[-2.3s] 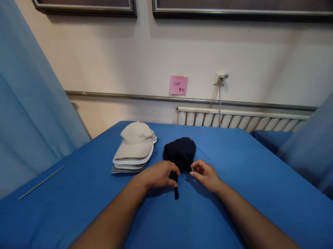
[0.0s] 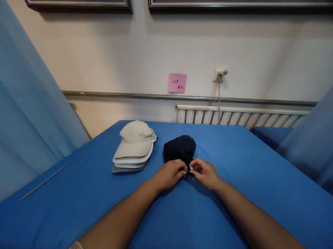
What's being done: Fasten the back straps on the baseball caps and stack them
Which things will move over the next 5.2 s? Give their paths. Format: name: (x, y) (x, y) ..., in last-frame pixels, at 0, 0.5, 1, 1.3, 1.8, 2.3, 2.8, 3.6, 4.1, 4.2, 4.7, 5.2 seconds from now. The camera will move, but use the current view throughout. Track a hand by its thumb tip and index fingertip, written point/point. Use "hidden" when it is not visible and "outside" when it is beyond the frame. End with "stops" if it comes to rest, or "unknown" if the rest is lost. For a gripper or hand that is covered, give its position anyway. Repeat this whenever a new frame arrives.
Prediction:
left hand: (185, 173)/(187, 174) (187, 167)/(187, 168) (187, 165)/(185, 168) (187, 166)/(184, 169) (188, 169)/(186, 171) (190, 169)/(187, 172) (189, 170)/(187, 171) (183, 170)/(186, 169) (185, 170)/(187, 169) (186, 170)/(188, 169) (182, 171)/(185, 166) (182, 169)/(185, 169)

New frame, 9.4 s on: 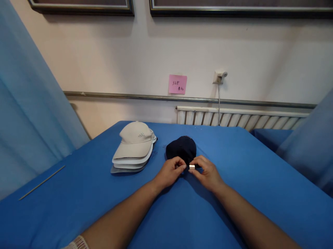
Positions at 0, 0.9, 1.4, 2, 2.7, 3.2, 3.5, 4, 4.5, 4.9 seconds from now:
left hand: (187, 166)/(186, 169) (188, 169)/(186, 170) (187, 169)/(186, 170) (181, 171)/(185, 167) (175, 161)/(177, 158) (173, 155)/(175, 152) (177, 161)/(179, 162) (186, 169)/(189, 166) (186, 168)/(186, 169) (186, 167)/(186, 169)
right hand: (191, 169)/(190, 167) (196, 172)/(195, 171) (195, 172)/(192, 170) (195, 170)/(192, 167) (198, 164)/(196, 161) (198, 164)/(196, 161) (196, 167)/(194, 164) (195, 168)/(193, 165) (193, 169)/(191, 168) (192, 171)/(191, 168)

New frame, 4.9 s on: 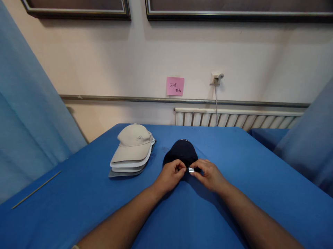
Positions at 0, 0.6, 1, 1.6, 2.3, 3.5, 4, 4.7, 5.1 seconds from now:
left hand: (186, 169)/(186, 171) (191, 171)/(188, 170) (189, 168)/(184, 166) (188, 169)/(183, 166) (189, 171)/(185, 170) (193, 172)/(187, 170) (189, 169)/(183, 168) (190, 171)/(182, 169) (191, 174)/(185, 171)
right hand: (191, 172)/(190, 170) (190, 173)/(189, 171) (195, 169)/(191, 163) (197, 168)/(193, 163) (191, 175)/(189, 172) (191, 176)/(188, 174) (198, 160)/(198, 164) (198, 167)/(199, 170) (189, 177)/(186, 174)

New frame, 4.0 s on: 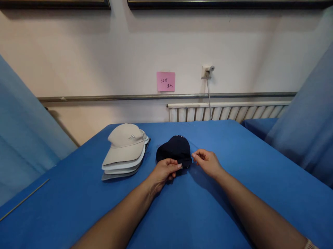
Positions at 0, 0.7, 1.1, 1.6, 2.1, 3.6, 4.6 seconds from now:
right hand: (192, 155)/(193, 160) (193, 163)/(193, 166) (183, 174)/(181, 171) (185, 171)/(183, 169) (185, 172)/(183, 171) (182, 173)/(181, 173) (184, 167)/(188, 176)

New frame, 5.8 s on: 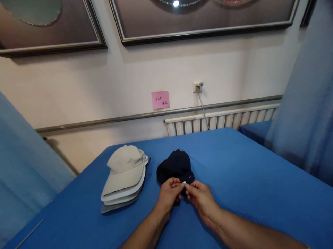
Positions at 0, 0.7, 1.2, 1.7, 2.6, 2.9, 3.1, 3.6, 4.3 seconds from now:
dark navy baseball cap: (175, 168) (173, 168) (171, 168) (170, 167) (172, 173) stops
left hand: (186, 183)/(181, 184) (181, 180)/(177, 182) (178, 179)/(173, 177) (183, 190)/(184, 176) (177, 178)/(178, 182) (183, 189)/(182, 180) (184, 193)/(184, 183) (183, 188)/(183, 193) (180, 194)/(181, 191)
right hand: (185, 185)/(188, 189) (184, 184)/(187, 187) (193, 174)/(193, 169) (190, 178)/(189, 173) (185, 184)/(184, 180) (187, 188)/(184, 182) (187, 186)/(187, 186) (184, 185)/(188, 190) (186, 190)/(186, 190)

